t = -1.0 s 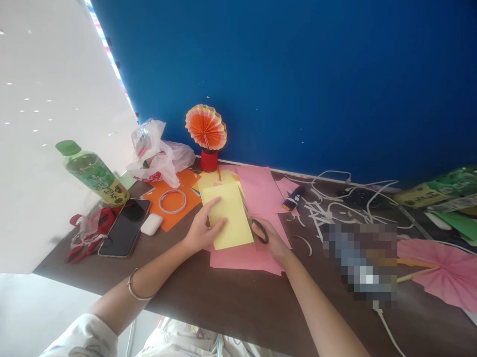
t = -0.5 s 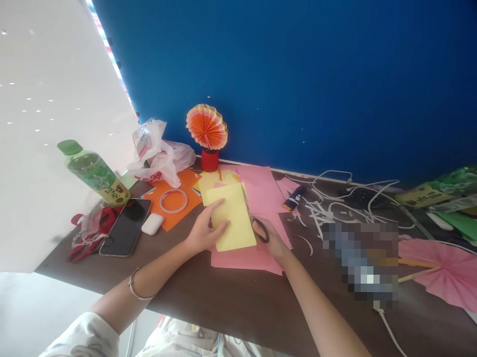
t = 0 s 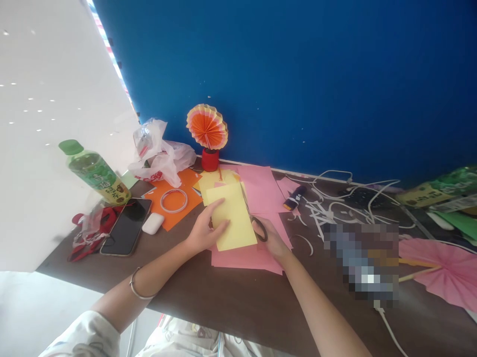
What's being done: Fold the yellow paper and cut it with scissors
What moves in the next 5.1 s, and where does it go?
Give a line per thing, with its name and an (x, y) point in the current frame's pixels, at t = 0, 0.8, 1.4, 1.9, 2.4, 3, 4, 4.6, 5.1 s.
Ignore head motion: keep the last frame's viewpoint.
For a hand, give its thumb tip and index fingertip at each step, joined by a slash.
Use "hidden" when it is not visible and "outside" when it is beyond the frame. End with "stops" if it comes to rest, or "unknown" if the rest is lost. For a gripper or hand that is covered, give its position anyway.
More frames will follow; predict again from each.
folded yellow paper sheet: (231, 216) (233, 218) (233, 219) (233, 219) (234, 220) (235, 221) (234, 221) (194, 187) (193, 188)
black-handled scissors: (251, 217) (254, 217) (254, 217) (254, 217) (254, 216) (255, 215) (254, 215) (283, 205) (266, 202)
left hand: (226, 220)/(223, 199) (228, 223)/(225, 202) (228, 225)/(226, 203) (229, 225)/(226, 203) (229, 225)/(227, 204) (230, 226)/(227, 205) (229, 226)/(228, 204) (194, 188)/(186, 177) (187, 189)/(184, 183)
right hand: (250, 220)/(248, 230) (251, 219)/(248, 230) (252, 218)/(245, 227) (252, 218)/(248, 229) (252, 218)/(248, 228) (252, 217)/(248, 227) (252, 217)/(251, 228) (273, 205)/(274, 210) (278, 208)/(280, 207)

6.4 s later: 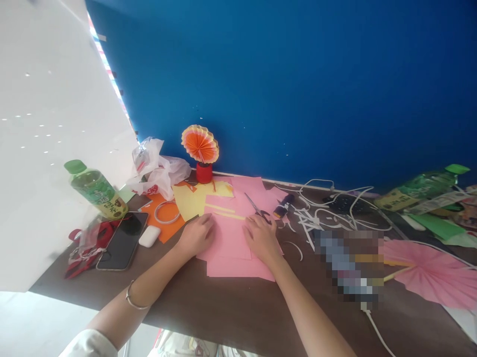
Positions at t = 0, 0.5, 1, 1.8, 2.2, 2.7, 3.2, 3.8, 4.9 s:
white tape roll: (167, 212) (165, 213) (174, 204) (231, 226) (230, 225) (225, 218) (226, 219) (226, 220) (212, 210)
black and yellow utility knife: (283, 206) (283, 206) (283, 206) (283, 206) (283, 206) (283, 206) (283, 206) (285, 205) (297, 204)
left hand: (210, 229)/(215, 222) (175, 219)/(178, 216) (186, 214)/(192, 212) (219, 231)/(225, 228) (220, 231)/(225, 228) (217, 225)/(222, 219) (218, 226)/(223, 220) (218, 228)/(223, 221) (207, 211)/(211, 210)
right hand: (248, 226)/(244, 222) (248, 226)/(244, 217) (252, 223)/(248, 216) (243, 224)/(241, 220) (242, 223)/(240, 221) (272, 216)/(270, 209) (289, 214)/(289, 214) (280, 212)/(286, 208) (291, 218)/(293, 212)

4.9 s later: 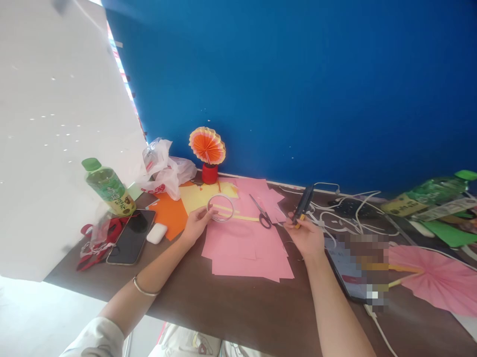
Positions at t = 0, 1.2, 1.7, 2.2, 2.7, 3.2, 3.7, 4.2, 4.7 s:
white tape roll: (221, 208) (218, 215) (212, 213) (200, 209) stops
black and yellow utility knife: (303, 205) (281, 208) (253, 210) (234, 219) (226, 225) stops
left hand: (213, 210)/(217, 209) (208, 213)/(212, 203) (203, 211)/(208, 201) (194, 198)/(194, 206) (202, 201)/(197, 210) (202, 201)/(198, 210) (201, 201)/(196, 209) (200, 199)/(195, 208) (197, 199)/(192, 207)
right hand: (296, 220)/(298, 214) (274, 222)/(276, 216) (256, 224)/(252, 216) (241, 232)/(238, 226) (235, 237)/(231, 228) (235, 237)/(230, 228) stops

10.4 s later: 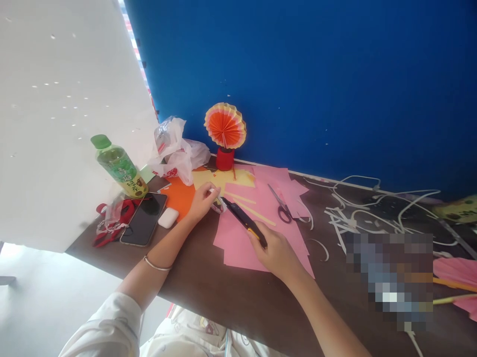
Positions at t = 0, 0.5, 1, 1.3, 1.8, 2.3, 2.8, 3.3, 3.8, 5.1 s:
left hand: (219, 186)/(215, 196) (217, 186)/(211, 195) (213, 184)/(208, 194) (212, 183)/(206, 193) (211, 185)/(216, 193) (218, 186)/(214, 195) (216, 184)/(211, 194) (212, 183)/(207, 192) (211, 185)/(210, 195) (222, 198)/(222, 208)

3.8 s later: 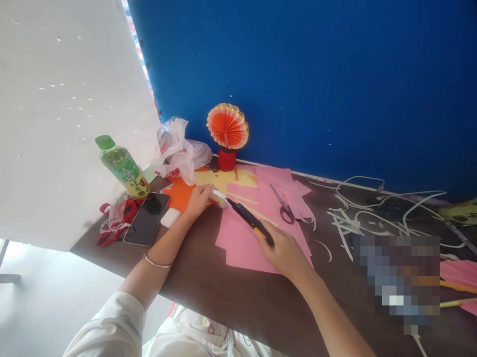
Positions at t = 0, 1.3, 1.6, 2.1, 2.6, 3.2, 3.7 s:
white tape roll: (218, 198) (224, 199) (224, 200) (222, 190) (230, 208) (242, 225) (242, 224)
black and yellow utility knife: (251, 220) (256, 218) (256, 219) (283, 205) (313, 209) (322, 219) (322, 219)
left hand: (213, 185)/(212, 195) (224, 198)/(224, 208) (223, 197)/(221, 207) (217, 189)/(223, 194) (225, 194)/(230, 196) (242, 207)/(248, 211) (245, 209)/(252, 212)
right hand: (258, 232)/(253, 225) (259, 228)/(254, 224) (259, 228)/(253, 222) (285, 215)/(283, 209) (309, 215)/(315, 209) (253, 237)/(240, 232) (250, 241)/(237, 238)

